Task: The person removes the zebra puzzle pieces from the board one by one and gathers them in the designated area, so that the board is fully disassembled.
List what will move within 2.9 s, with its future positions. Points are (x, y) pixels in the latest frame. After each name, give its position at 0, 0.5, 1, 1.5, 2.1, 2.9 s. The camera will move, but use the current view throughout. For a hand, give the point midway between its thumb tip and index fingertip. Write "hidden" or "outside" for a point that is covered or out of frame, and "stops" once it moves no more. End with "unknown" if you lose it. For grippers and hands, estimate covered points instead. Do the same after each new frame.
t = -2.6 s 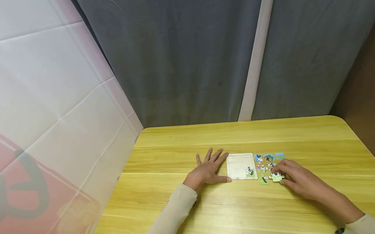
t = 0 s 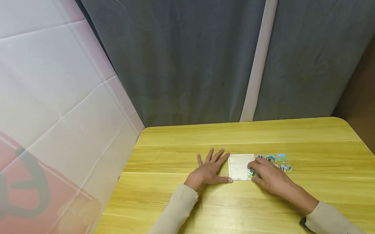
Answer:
puzzle piece with zebra rump: (251, 173) (252, 173) (251, 173) (254, 170) (273, 172) (290, 178)
right hand: (241, 173) (241, 173) (241, 172) (244, 169) (262, 169) (278, 175)

